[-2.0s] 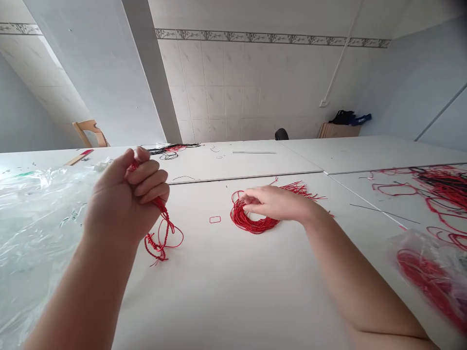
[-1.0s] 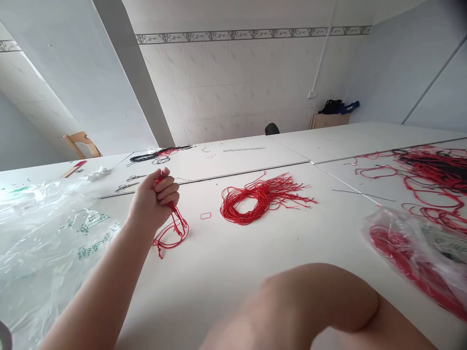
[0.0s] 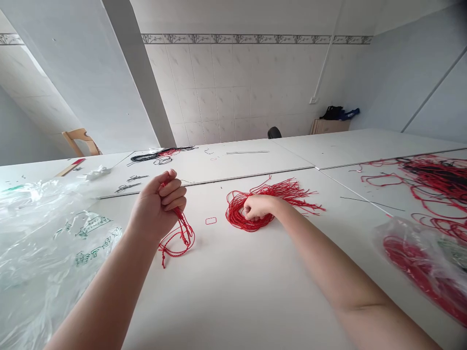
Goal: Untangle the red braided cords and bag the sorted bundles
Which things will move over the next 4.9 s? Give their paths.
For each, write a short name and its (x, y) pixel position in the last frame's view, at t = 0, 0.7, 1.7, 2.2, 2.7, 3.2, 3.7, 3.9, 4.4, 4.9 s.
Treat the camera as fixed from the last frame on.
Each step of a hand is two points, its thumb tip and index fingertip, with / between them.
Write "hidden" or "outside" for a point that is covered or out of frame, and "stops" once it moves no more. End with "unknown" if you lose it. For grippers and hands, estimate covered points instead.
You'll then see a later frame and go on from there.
small bunch of red braided cords: (182, 222) (181, 223) (193, 239) (193, 240) (193, 239) (212, 223) stops
single red braided cord: hidden (238, 208) (264, 171) (348, 149) (376, 145) (216, 174) (211, 199) (216, 177) (211, 196) hidden
left hand: (173, 176)/(169, 175) (172, 176)/(168, 176) (237, 221)/(230, 233) (230, 225)/(223, 233) (235, 222)/(230, 230) (211, 189)/(224, 187) (208, 187)/(218, 181) (216, 190)/(224, 189) (207, 186)/(218, 180) (206, 184)/(218, 180)
right hand: (249, 220)/(252, 220) (244, 212)/(245, 213) (268, 163)/(267, 168) (377, 127)/(381, 125) (388, 118)/(390, 114) (226, 174)/(226, 174) (209, 201)/(213, 205) (216, 182)/(224, 189) (210, 194)/(218, 204) (208, 199)/(218, 208)

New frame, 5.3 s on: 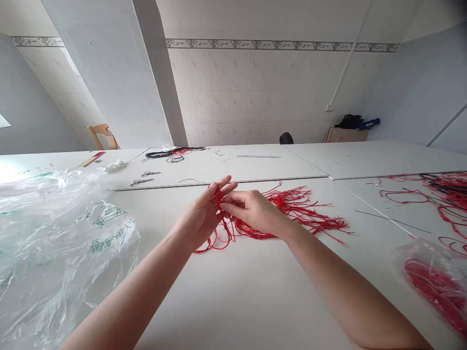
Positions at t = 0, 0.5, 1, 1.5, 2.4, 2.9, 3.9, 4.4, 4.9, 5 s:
small bunch of red braided cords: (222, 222) (215, 220) (221, 220) (222, 225) (222, 223) (221, 225) (166, 205) (175, 225) stops
left hand: (217, 182)/(229, 179) (210, 182)/(221, 177) (215, 181)/(227, 178) (220, 182)/(235, 184) (218, 181)/(234, 182) (212, 178)/(232, 178) (122, 144)/(124, 131) (155, 159)/(155, 141) (158, 159)/(152, 145) (159, 160)/(153, 143)
right hand: (221, 205)/(227, 215) (225, 216)/(241, 225) (220, 210)/(222, 213) (218, 204)/(225, 215) (220, 201)/(217, 206) (221, 198)/(215, 206) (255, 187)/(257, 195) (260, 224)/(262, 225) (278, 204)/(270, 204) (281, 202)/(273, 201)

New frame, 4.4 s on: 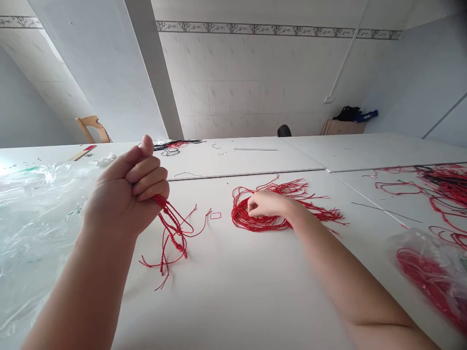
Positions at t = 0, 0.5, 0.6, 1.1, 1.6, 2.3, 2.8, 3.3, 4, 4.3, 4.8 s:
small bunch of red braided cords: (168, 220) (169, 219) (171, 218) (171, 218) (171, 218) (172, 218) (172, 217) (172, 216) (174, 218) (176, 219) (180, 219)
single red braided cord: hidden hidden hidden hidden hidden hidden hidden hidden (284, 189) (265, 171) (263, 154)
left hand: (144, 151)/(143, 132) (146, 151)/(139, 135) (148, 152)/(140, 133) (152, 155)/(141, 138) (150, 153)/(139, 136) (150, 155)/(139, 136) (150, 153)/(139, 141) (151, 152)/(139, 139) (156, 155)/(145, 144) (160, 156)/(149, 148) (166, 159)/(160, 154)
right hand: (257, 217)/(258, 218) (274, 197)/(267, 198) (277, 195)/(269, 195) (264, 204)/(268, 203) (269, 192)/(268, 189) (281, 208)/(286, 208) (280, 197)/(277, 192) (288, 185)/(279, 182) (289, 196)/(289, 197) (272, 169)/(267, 164) (272, 154)/(271, 150)

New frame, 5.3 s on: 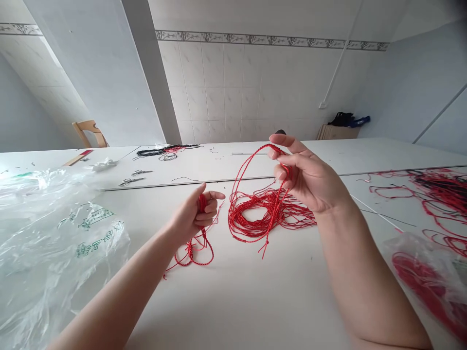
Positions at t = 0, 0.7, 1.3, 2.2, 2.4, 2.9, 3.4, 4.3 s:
small bunch of red braided cords: (198, 231) (215, 231) (219, 231) (206, 227) (207, 227) (208, 227) (206, 226) (197, 223)
single red braided cord: (260, 150) (253, 146) (246, 152) (212, 210) (212, 212) (215, 226) (218, 222) (218, 192)
left hand: (209, 184)/(221, 200) (222, 199)/(230, 211) (219, 193)/(230, 204) (204, 181)/(223, 179) (204, 179)/(228, 180) (206, 180)/(228, 178) (211, 184)/(227, 181) (215, 187)/(210, 189)
right hand: (278, 159)/(273, 141) (266, 159)/(266, 151) (263, 157)/(261, 149) (212, 203)/(209, 209) (211, 200)/(210, 206) (208, 205)/(207, 213) (219, 193)/(217, 202) (223, 193)/(228, 202)

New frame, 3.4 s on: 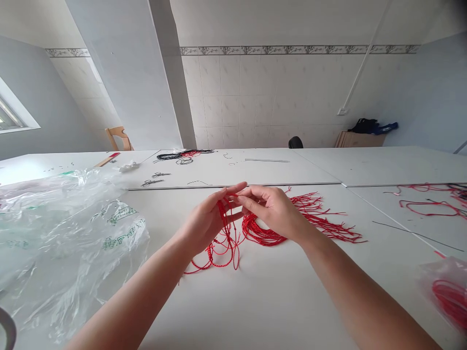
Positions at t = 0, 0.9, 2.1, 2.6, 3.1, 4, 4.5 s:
single red braided cord: (236, 226) (237, 196) (239, 199) (241, 197) (241, 197) (242, 195) (240, 240)
left hand: (230, 188)/(246, 186) (234, 191)/(229, 192) (240, 196)/(234, 199) (238, 194)/(231, 201) (237, 194)/(231, 188) (227, 184)/(238, 187) (227, 185)/(247, 187)
right hand: (239, 197)/(235, 206) (242, 197)/(246, 207) (242, 199)/(247, 209) (243, 197)/(245, 206) (247, 200)/(252, 207) (244, 194)/(253, 205) (236, 207)/(236, 215)

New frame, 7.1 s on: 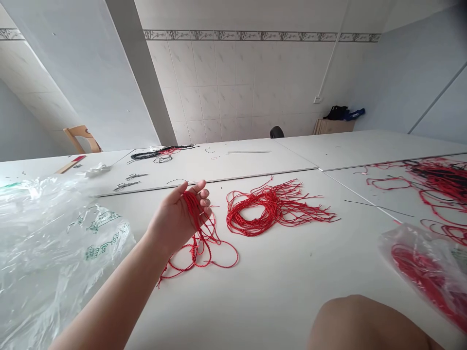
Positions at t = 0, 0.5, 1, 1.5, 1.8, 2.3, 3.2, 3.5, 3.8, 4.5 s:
small bunch of red braided cords: (196, 221) (194, 218) (200, 227) (202, 229) (202, 231) (200, 232) (197, 235) stops
left hand: (191, 186)/(201, 183) (189, 186)/(201, 183) (197, 186)/(219, 182) (200, 186)/(225, 185) (199, 185)/(226, 187) (199, 184)/(219, 176) (199, 188)/(221, 175) (198, 187)/(217, 171) (195, 184)/(223, 176) (196, 184)/(218, 172)

